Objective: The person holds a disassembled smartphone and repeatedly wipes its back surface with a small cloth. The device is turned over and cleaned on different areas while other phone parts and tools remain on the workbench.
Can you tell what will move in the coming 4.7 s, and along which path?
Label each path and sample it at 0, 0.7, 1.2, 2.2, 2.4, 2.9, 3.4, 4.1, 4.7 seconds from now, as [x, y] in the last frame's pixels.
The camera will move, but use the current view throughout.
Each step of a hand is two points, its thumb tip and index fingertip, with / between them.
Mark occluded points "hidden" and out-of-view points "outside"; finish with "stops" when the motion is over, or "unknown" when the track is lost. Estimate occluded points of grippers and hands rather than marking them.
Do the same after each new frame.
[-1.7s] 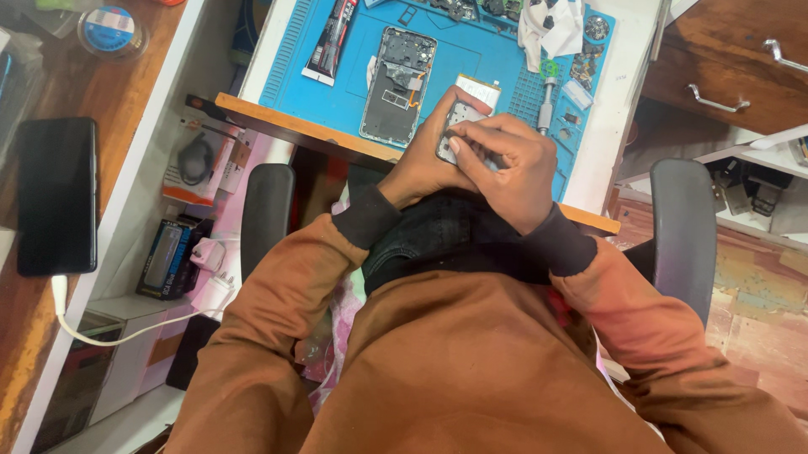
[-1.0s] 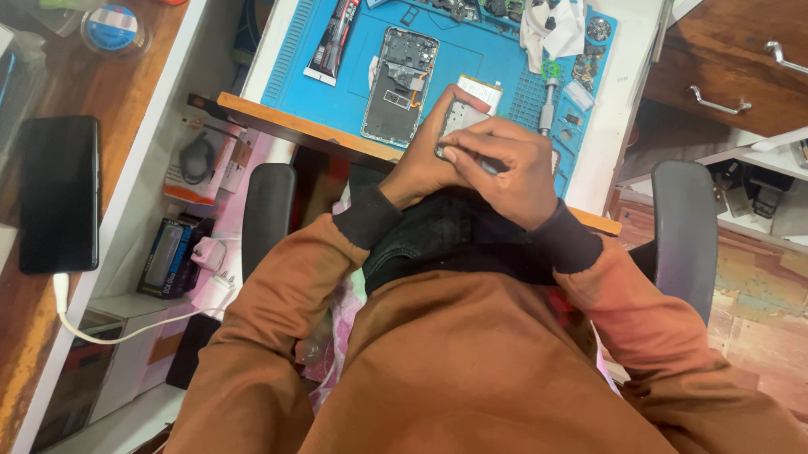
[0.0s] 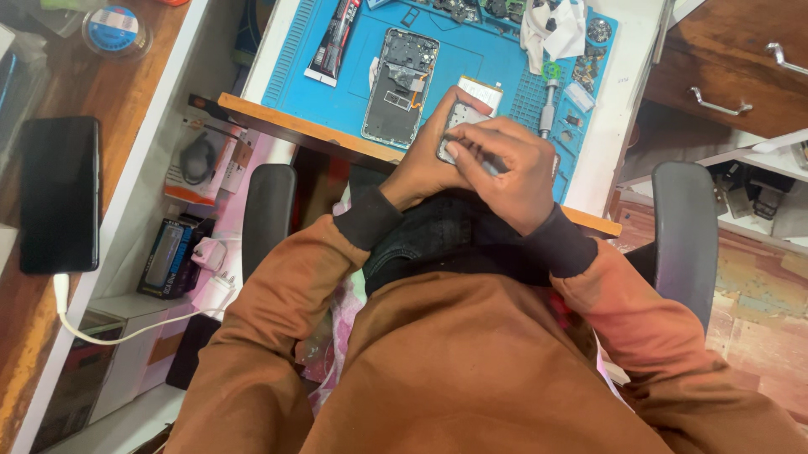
silver smartphone frame: [470, 141] [471, 135] [470, 135] [469, 141] [471, 138] [470, 135] [498, 175] [482, 171] [481, 171]
small dark scraper blade: [480, 153] [476, 161] [478, 160] [480, 155] [478, 161] [475, 159] [510, 121] [517, 103] [517, 109]
left hand: [492, 181]/[482, 115] [493, 185]/[482, 117] [488, 190]/[481, 108] [484, 190]/[472, 96] [487, 188]/[480, 107] [482, 188]/[469, 93] [484, 199]/[494, 119] [464, 108]/[521, 138] [470, 110]/[520, 143]
right hand: [455, 147]/[455, 131] [453, 157]/[450, 142] [454, 157]/[453, 139] [454, 152]/[453, 135] [452, 155]/[450, 139] [450, 157]/[447, 141] [490, 126]/[479, 115] [509, 104]/[513, 87] [507, 107]/[511, 95]

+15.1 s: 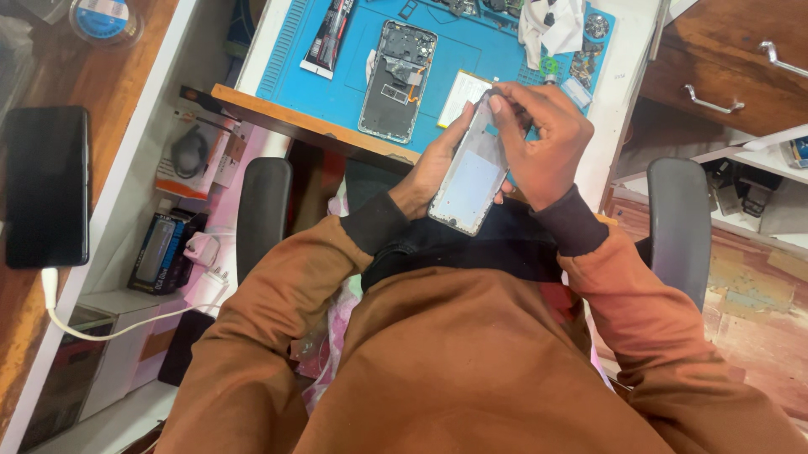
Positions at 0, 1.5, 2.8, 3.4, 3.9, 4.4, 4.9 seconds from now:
silver smartphone frame: [475, 164] [484, 182] [453, 153] [453, 156] [453, 155] [457, 158] [442, 158]
small dark scraper blade: [509, 103] [514, 114] hidden [606, 75] [570, 72] [485, 85] [478, 88]
left hand: [464, 103]/[514, 138] [480, 110]/[524, 144] [430, 81]/[485, 80] [427, 84]/[483, 84] [430, 83]/[485, 82] [438, 86]/[497, 122] [426, 95]/[484, 124]
right hand: [497, 100]/[500, 83] [495, 109]/[504, 99] [695, 77]/[678, 94] [620, 57]/[604, 66] [563, 72]/[560, 73] [473, 94]/[478, 67] [473, 97]/[475, 76]

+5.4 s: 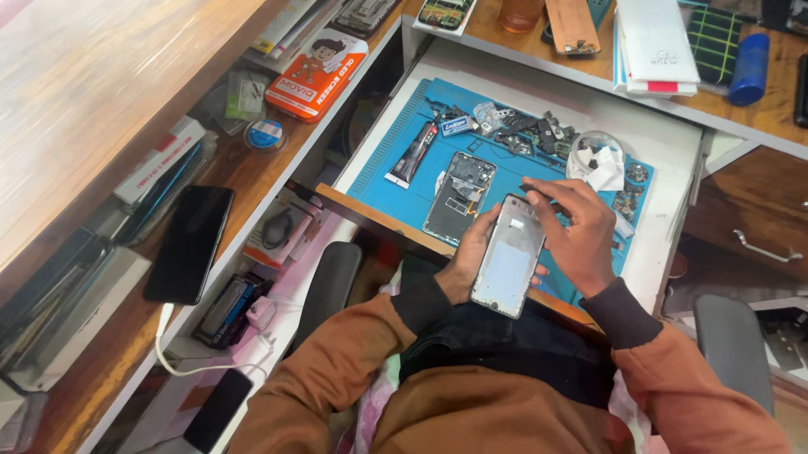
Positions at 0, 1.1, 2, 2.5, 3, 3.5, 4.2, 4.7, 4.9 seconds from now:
small dark scraper blade: [540, 195] [528, 200] [526, 205] [529, 203] [531, 200] [533, 202] [525, 213] stops
right hand: [530, 196]/[528, 179] [520, 203]/[521, 189] [517, 209]/[516, 194] [519, 205]/[520, 191] [523, 203]/[525, 188] [522, 202]/[526, 188] [516, 213]/[513, 199] [518, 205]/[518, 192] [516, 213]/[514, 201]

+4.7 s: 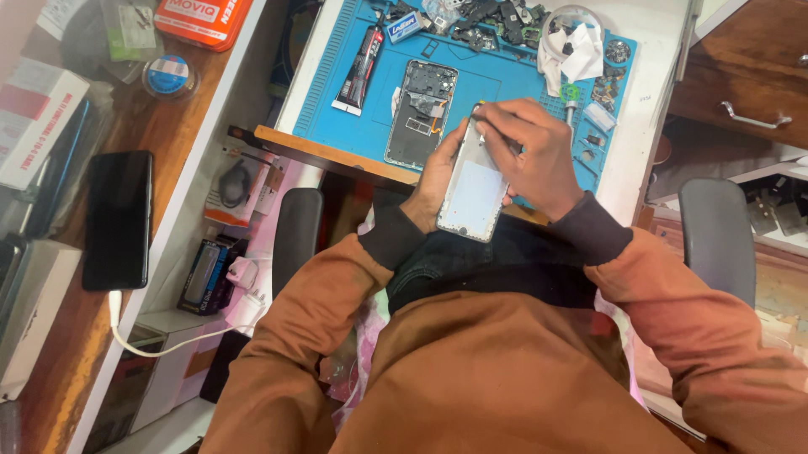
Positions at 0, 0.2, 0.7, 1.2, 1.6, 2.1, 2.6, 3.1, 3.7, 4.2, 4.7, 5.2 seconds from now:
small dark scraper blade: [496, 130] [494, 136] [491, 145] [484, 149] [496, 136] [492, 134] [492, 136] [489, 147] [493, 145] [481, 163] [497, 124] [497, 115]
left hand: [461, 118]/[513, 143] [462, 119]/[513, 144] [462, 119]/[508, 137] [463, 113]/[506, 106] [462, 111]/[509, 104] [455, 110]/[509, 100] [456, 111]/[508, 100] [462, 113]/[509, 107] [462, 112]/[512, 104] [460, 118]/[504, 109] [462, 116]/[510, 110] [463, 119]/[512, 129]
right hand: [483, 126]/[481, 109] [482, 137]/[478, 121] [476, 142]/[475, 128] [470, 148]/[469, 132] [483, 135]/[483, 119] [477, 138]/[479, 118] [478, 138]/[478, 119] [477, 146]/[476, 134] [481, 145]/[478, 131] [468, 161]/[466, 147] [484, 127]/[488, 108] [487, 117]/[489, 102]

